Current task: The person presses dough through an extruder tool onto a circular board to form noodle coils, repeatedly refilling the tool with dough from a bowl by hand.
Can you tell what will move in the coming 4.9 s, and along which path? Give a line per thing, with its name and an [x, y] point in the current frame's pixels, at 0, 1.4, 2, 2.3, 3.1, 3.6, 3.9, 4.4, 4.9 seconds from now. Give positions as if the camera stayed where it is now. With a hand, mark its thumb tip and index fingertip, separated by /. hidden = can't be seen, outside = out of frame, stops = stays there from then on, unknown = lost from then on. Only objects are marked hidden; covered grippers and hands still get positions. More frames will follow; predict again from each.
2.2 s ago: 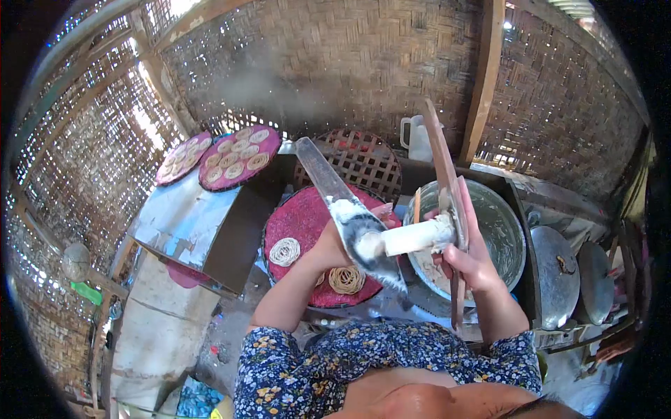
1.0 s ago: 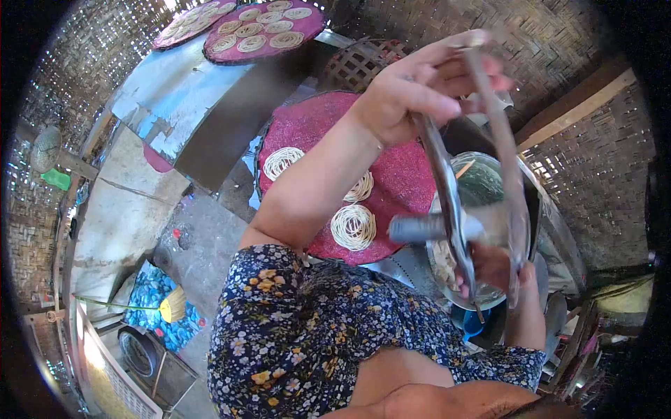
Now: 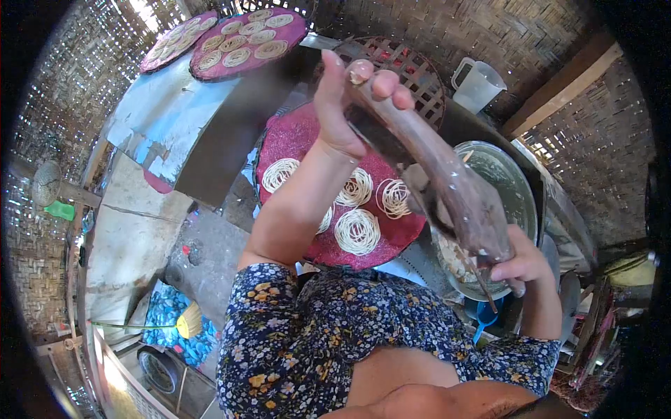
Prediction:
wooden press handle with plunger: [453, 186] [472, 170] [516, 163] [521, 171] [496, 183] [486, 175] [423, 188] [397, 180] [388, 193]
dark press handle with metal barrel: [419, 194] [446, 168] [489, 157] [492, 163] [460, 186] [448, 184] [381, 208] [370, 197] [351, 194]
round pink mesh tray: [344, 186] [344, 186] [344, 186] [349, 180] [328, 180] [342, 175] stops
left hand: [317, 56]/[353, 76] [433, 159]/[431, 168] [407, 249]/[416, 207] [401, 257]/[427, 241] [268, 243]/[228, 225] [264, 186]/[235, 155] [235, 67]/[346, 45] [275, 75]/[330, 59] [268, 71]/[290, 35]
right hand: [493, 280]/[474, 241] [491, 248]/[483, 204] [516, 237]/[497, 207] [516, 246]/[499, 217] [496, 269]/[479, 234] [487, 274]/[471, 237] [463, 289]/[430, 255] [441, 231]/[422, 238] [447, 268]/[429, 241]

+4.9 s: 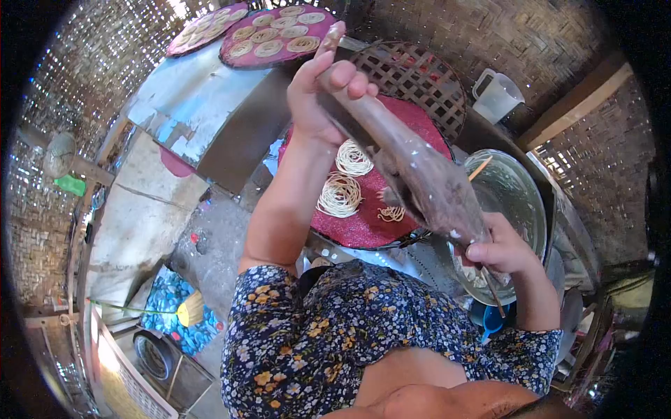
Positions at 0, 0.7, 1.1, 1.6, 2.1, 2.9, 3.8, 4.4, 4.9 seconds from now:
wooden press handle with plunger: [425, 178] [442, 202] [441, 199] [471, 172] [466, 155] [432, 119] [452, 141] [450, 137] [486, 131]
dark press handle with metal barrel: [390, 176] [383, 174] [399, 179] [442, 158] [441, 162] [407, 125] [422, 136] [424, 128] [467, 124]
left hand: [322, 55]/[343, 26] [306, 67]/[355, 45] [434, 148]/[442, 171] [418, 177]/[420, 181] [348, 34]/[414, 42] [312, 27]/[352, 18] [329, 29]/[376, 21] [432, 130]/[433, 137] [410, 164]/[406, 144]
right hand: [472, 255]/[452, 233] [481, 282]/[469, 238] [483, 275]/[477, 237] [495, 248]/[489, 216] [504, 218]/[476, 222] [476, 160]/[476, 181] [488, 192]/[479, 188] [486, 193]/[481, 195] [506, 187]/[499, 198]

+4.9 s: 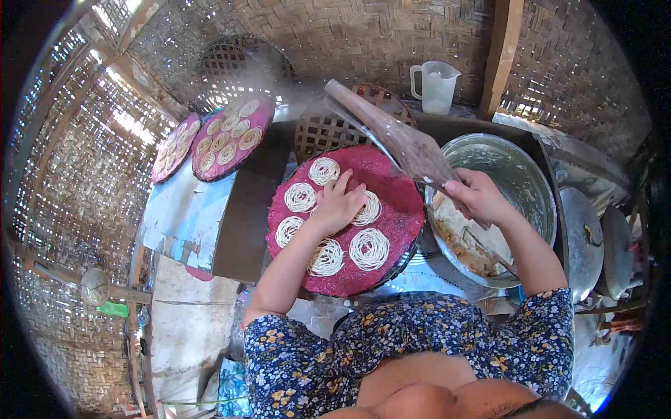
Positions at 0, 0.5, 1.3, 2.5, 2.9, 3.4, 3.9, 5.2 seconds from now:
wooden press handle with plunger: [404, 145] [390, 146] [593, 263] [387, 240] [362, 256] [352, 263] [358, 272] [447, 266]
dark press handle with metal barrel: [383, 150] [366, 153] [440, 218] [229, 269] [209, 303] [209, 290] [207, 300] [447, 204]
long dough spoon with brown handle: [489, 251] [489, 251] [489, 251] [535, 237] [486, 227] [499, 241] [504, 260] [570, 249]
left hand: [366, 204]/[359, 187] [409, 189]/[396, 164] [438, 229]/[432, 211] [226, 284]/[249, 219] [205, 316]/[219, 253] [199, 301]/[211, 241] [207, 308]/[222, 246] [460, 213]/[449, 183]
right hand: [445, 184]/[450, 194] [445, 204]/[436, 219] [596, 243]/[617, 201] [518, 246]/[520, 241] [475, 247]/[477, 242] [484, 247]/[488, 244] [496, 263]/[498, 261] [575, 254]/[582, 255]

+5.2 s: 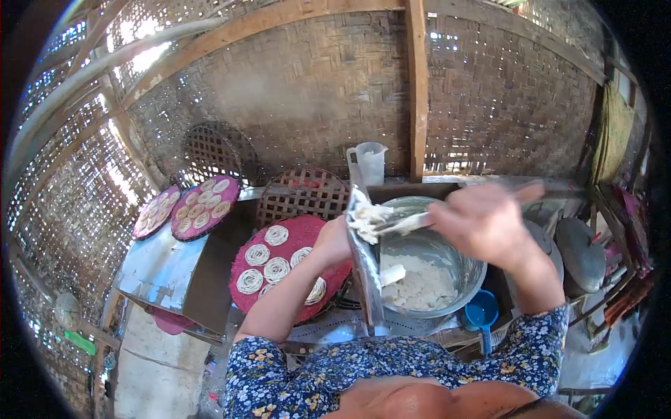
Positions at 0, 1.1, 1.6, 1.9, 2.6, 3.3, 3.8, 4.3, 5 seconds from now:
wooden press handle with plunger: [372, 285] [397, 270] [400, 283] [371, 268] [389, 239] [282, 273] [226, 364] [219, 412] [202, 387]
dark press handle with metal barrel: [362, 236] [380, 230] [383, 232] [314, 209] [299, 250] [274, 288] [252, 357] [228, 392] [212, 365]
long dough spoon with brown handle: [435, 217] [434, 226] [435, 229] [449, 237] [444, 269] [438, 295] stops
small orange wooden spatula: [369, 245] [369, 245] [369, 245] [369, 245] [369, 245] [369, 245] [369, 245] [376, 234] [371, 229]
left hand: [371, 238]/[363, 221] [380, 216]/[386, 205] [387, 228]/[390, 215] [337, 216]/[337, 205] [318, 269]/[325, 233] [315, 306]/[303, 279] [236, 342]/[236, 334] [211, 377]/[226, 373] [200, 339]/[216, 343]
right hand: [446, 222]/[452, 218] [429, 228]/[438, 218] [430, 232]/[438, 223] [457, 250]/[459, 244] [406, 250]/[381, 212] [315, 328]/[297, 281] [353, 242]/[358, 227] [370, 212]/[377, 214] [352, 237]/[358, 247]

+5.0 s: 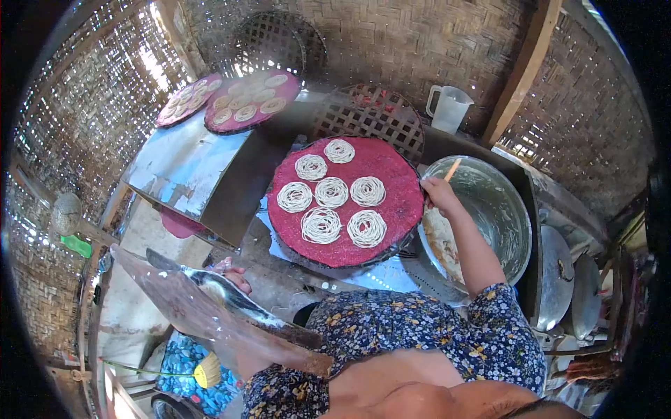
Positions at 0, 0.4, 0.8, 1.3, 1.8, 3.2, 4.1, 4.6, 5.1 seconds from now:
wooden press handle with plunger: [210, 319] [218, 275] [289, 207] [380, 171] [357, 189] [342, 214] [396, 194] [416, 176] [428, 172]
dark press handle with metal barrel: [225, 293] [238, 259] [266, 253] [325, 239] [332, 218] [320, 228] [370, 200] [386, 188] [395, 183]
round pink mesh tray: [346, 202] [349, 189] [342, 203] stops
left hand: [218, 259]/[236, 265] [232, 241]/[245, 231] [305, 228]/[296, 193] [236, 75]/[342, 70] [252, 143]/[275, 133] [223, 173]/[247, 180] [356, 225]/[359, 221] [318, 231]/[320, 220] [336, 198]/[333, 183]
right hand: [421, 181]/[422, 192] [405, 239]/[397, 248] [414, 251]/[381, 238] [457, 272]/[383, 271] [423, 237]/[392, 231] [449, 289]/[427, 257] [446, 269]/[430, 227] [457, 259]/[440, 227] [464, 264]/[442, 230]

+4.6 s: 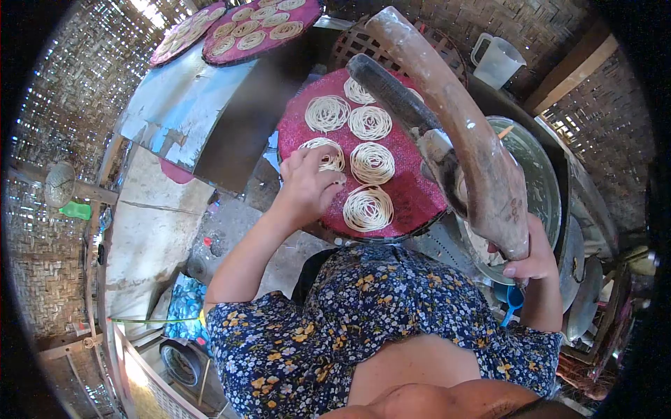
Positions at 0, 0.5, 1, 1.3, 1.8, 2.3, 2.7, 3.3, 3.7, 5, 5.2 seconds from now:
wooden press handle with plunger: [477, 147] [494, 146] [500, 127] [462, 142] [467, 150] [474, 150] [496, 174] [478, 164] [515, 150] [559, 181] [558, 186]
dark press handle with metal barrel: [435, 152] [449, 149] [456, 139] [429, 153] [427, 153] [427, 138] [458, 162] [443, 149] [486, 124] [540, 167] [539, 175]
left hand: [338, 191]/[341, 177] [368, 157]/[363, 133] outside [341, 31]/[387, 24] [317, 9]/outside outside [383, 17]/[446, 13] [461, 153]/[466, 154] [444, 161]/[438, 154] [191, 261]/[177, 258] [195, 273]/[192, 270]
right hand: [509, 273]/[491, 216] [515, 280]/[493, 221] [539, 192]/[495, 181] [503, 204]/[475, 203] [515, 246]/[493, 226] [514, 249]/[501, 215] [522, 275]/[513, 232] [513, 257]/[508, 218] [529, 240]/[517, 209] [514, 249]/[512, 217] [513, 248]/[506, 220]

